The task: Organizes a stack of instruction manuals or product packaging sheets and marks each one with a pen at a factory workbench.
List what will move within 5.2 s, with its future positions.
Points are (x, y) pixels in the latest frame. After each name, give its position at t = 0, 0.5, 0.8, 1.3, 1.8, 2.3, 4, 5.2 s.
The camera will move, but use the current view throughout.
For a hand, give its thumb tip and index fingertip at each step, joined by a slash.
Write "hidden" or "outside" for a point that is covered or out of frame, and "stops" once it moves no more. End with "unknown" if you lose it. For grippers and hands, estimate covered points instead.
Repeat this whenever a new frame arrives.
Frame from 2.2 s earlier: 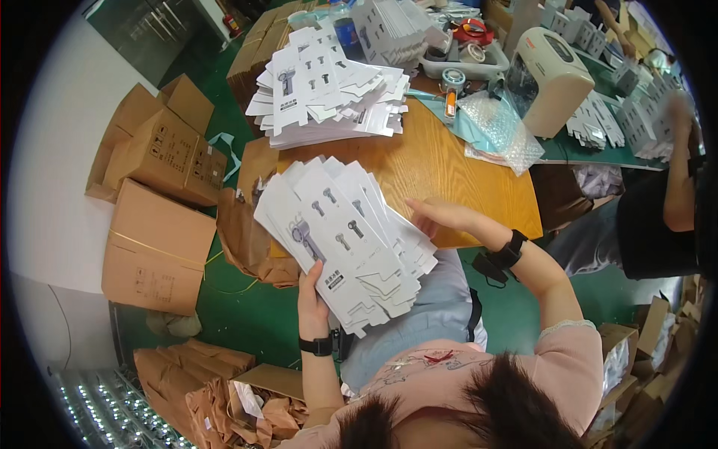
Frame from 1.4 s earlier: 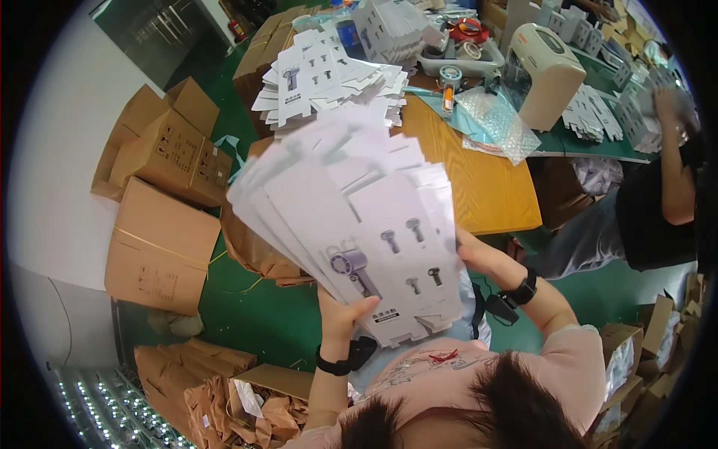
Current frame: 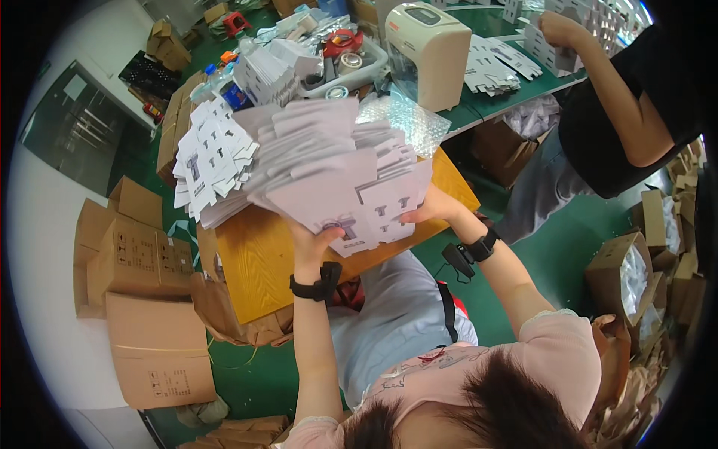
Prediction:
stack of white packaging sheets: (342, 180) (345, 174) (336, 189) (340, 194) (348, 225) (357, 210) (371, 173) (347, 165)
single white packaging sheet: hidden hidden hidden (340, 109) (340, 109) (330, 112) (209, 161) (209, 161)
left hand: (345, 230)/(306, 186) (321, 232)/(291, 173) (295, 205)/(290, 180) (325, 252)/(319, 207) (340, 261)/(328, 246) (355, 250)/(345, 238) (372, 228)/(328, 185) (347, 214)/(309, 169)
right hand: (402, 223)/(385, 176) (404, 207)/(388, 171) (404, 216)/(386, 181) (402, 221)/(390, 176) (382, 121)/(377, 106) (358, 93)/(365, 79) unknown

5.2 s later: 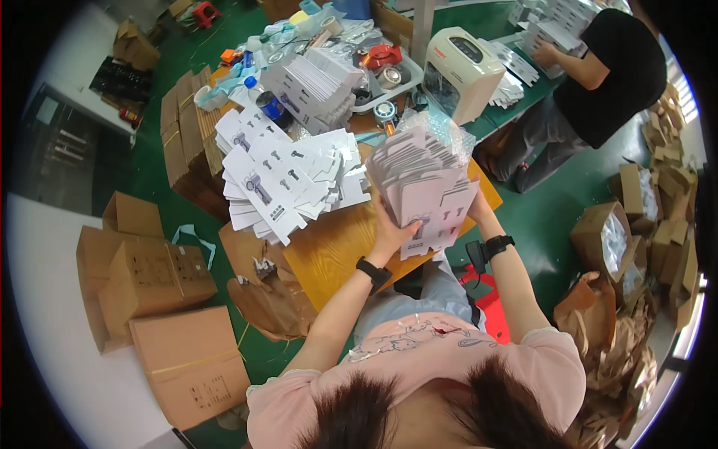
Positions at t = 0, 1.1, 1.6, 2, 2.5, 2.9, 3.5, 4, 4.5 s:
stack of white packaging sheets: (422, 189) (405, 196) (452, 163) (546, 55) (508, 58) stops
red plastic stool: (488, 303) (488, 303) (488, 303) (488, 303) (488, 303) (488, 303) (488, 303) (484, 333) (480, 339)
left hand: (421, 224)/(382, 189) (416, 233)/(411, 217) (473, 191)/(464, 169) (545, 53)/(518, 42) (507, 52)/(486, 46) (555, 89)/(544, 77) (495, 212)/(485, 215) (485, 298)/(483, 302) (461, 318)/(459, 323)

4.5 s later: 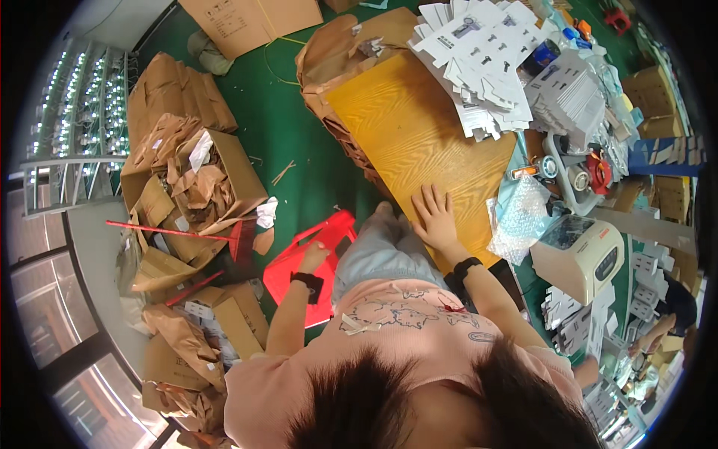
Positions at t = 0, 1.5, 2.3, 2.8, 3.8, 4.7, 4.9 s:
red plastic stool: (305, 269) (321, 222) (333, 69) stops
brown paper wrapping: (342, 58) (342, 58) (357, 40) (371, 54) (368, 44) (366, 38) (367, 52)
stack of white packaging sheets: hidden (379, 58) (379, 58) (379, 58) (375, 57) (365, 65) (365, 62)
left hand: (329, 248)/(323, 247) (296, 83)/(299, 75) (366, 86)/(376, 88) (361, 43)/(363, 41) (374, 36)/(373, 41) (363, 50)/(361, 52) (362, 46)/(362, 46)
right hand: (416, 220)/(416, 194) (334, 202)/(338, 199) (336, 81)/(342, 73) (304, 76)/(310, 69) (374, 49)/(377, 55) (381, 45)/(381, 44) (379, 56)/(385, 61)

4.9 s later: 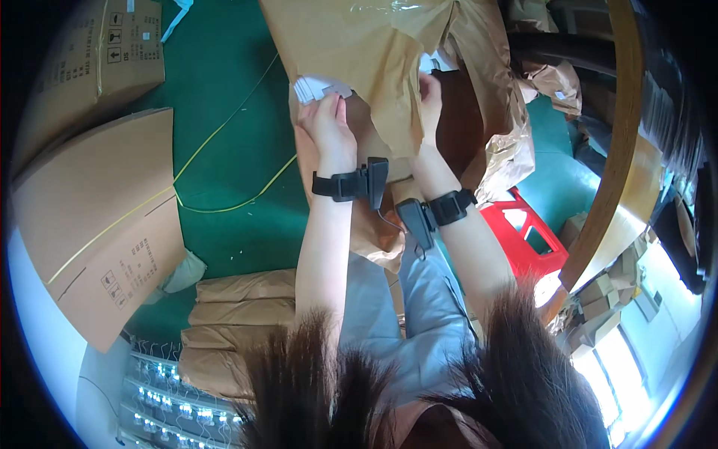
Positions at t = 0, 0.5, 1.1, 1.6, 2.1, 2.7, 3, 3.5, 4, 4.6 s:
brown paper wrapping: (393, 101) (407, 114) (403, 112) (407, 108) (405, 113) (409, 127) (414, 129) (401, 134) stops
stack of white packaging sheets: (331, 88) (358, 61) (354, 64) (352, 72) (358, 67) (365, 80) (364, 83) (345, 102) stops
left hand: (328, 89)/(318, 85) (352, 66)/(353, 64) (332, 63)/(339, 68) (328, 70)/(339, 66) (357, 69)/(351, 68) (378, 98)/(360, 93) (358, 119)/(350, 114) (326, 102)/(323, 100) (335, 108)/(332, 109) (336, 99)/(336, 100)
right hand: (405, 77)/(410, 70) (398, 21)/(391, 8) (384, 13)/(383, 9) (384, 33)/(385, 24) (395, 6)/(385, 1) (386, 7)/(378, 5) (388, 33)/(391, 15) (433, 92)/(462, 73) (425, 78)/(440, 76) (423, 95)/(441, 89)

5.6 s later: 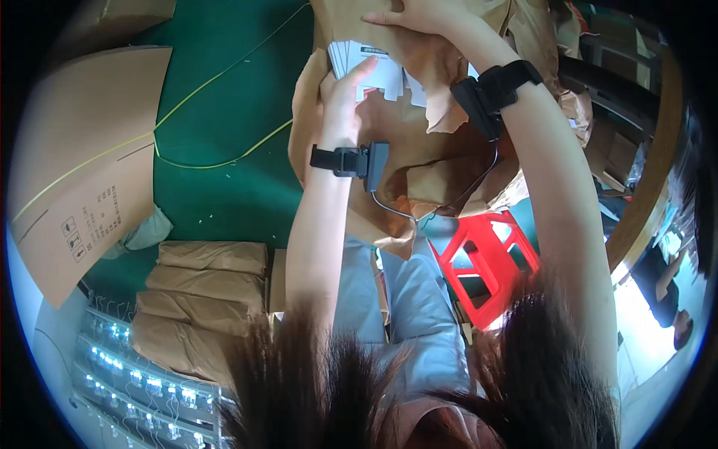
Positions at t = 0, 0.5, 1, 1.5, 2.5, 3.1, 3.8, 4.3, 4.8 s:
brown paper wrapping: (421, 118) (428, 91) (452, 86) (452, 86) (452, 86) (452, 86) (452, 86) (426, 88) (443, 118)
stack of white packaging sheets: (379, 70) (409, 136) (401, 134) (400, 163) (605, 286) (621, 224) (639, 266) stops
stack of white packaging sheets: hidden hidden (493, 73) (493, 73) (493, 73) (493, 73) (493, 73) (493, 73) (454, 65)
left hand: (375, 59)/(368, 57) (405, 157)/(391, 139) (378, 147)/(362, 125) (394, 192)/(381, 161) (599, 386)/(615, 351) (526, 346)/(530, 321) (334, 56)/(347, 65) (337, 57)/(348, 60) (411, 59)/(411, 62)
right hand: (364, 17)/outside (374, 19)/outside (498, 129)/(497, 117) (430, 178)/(429, 157) (602, 323)/(600, 301) (625, 251)/(617, 266) (402, 121)/(405, 109) (399, 71)/(388, 71) outside

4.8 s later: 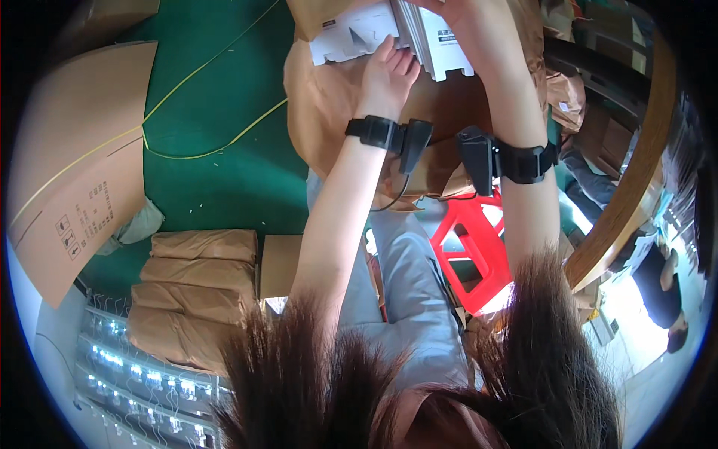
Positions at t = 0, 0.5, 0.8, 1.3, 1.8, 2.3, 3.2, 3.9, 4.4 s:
red plastic stool: (471, 253) (471, 253) (471, 253) (471, 253) (471, 253) (471, 253) (479, 251) (491, 276) (488, 269)
brown paper wrapping: (421, 95) (432, 75) stops
stack of white packaging sheets: (438, 45) (455, 46) (438, 97) (459, 152) (506, 385) (577, 441) (652, 374) hidden hidden
left hand: (394, 40)/(396, 44) (424, 41)/(422, 33) (398, 108)/(385, 90) (407, 205)/(394, 170) (392, 363)/(409, 319) (541, 421)/(562, 376) (622, 385)/(639, 329) (657, 347)/(670, 291) unknown
right hand: outside (492, 72)/(477, 48) (492, 109)/(489, 98) (461, 148)/(452, 129) (482, 369)/(508, 324) (539, 422)/(567, 385) (481, 292)/(477, 290) (500, 307)/(497, 301) (491, 301)/(487, 295)

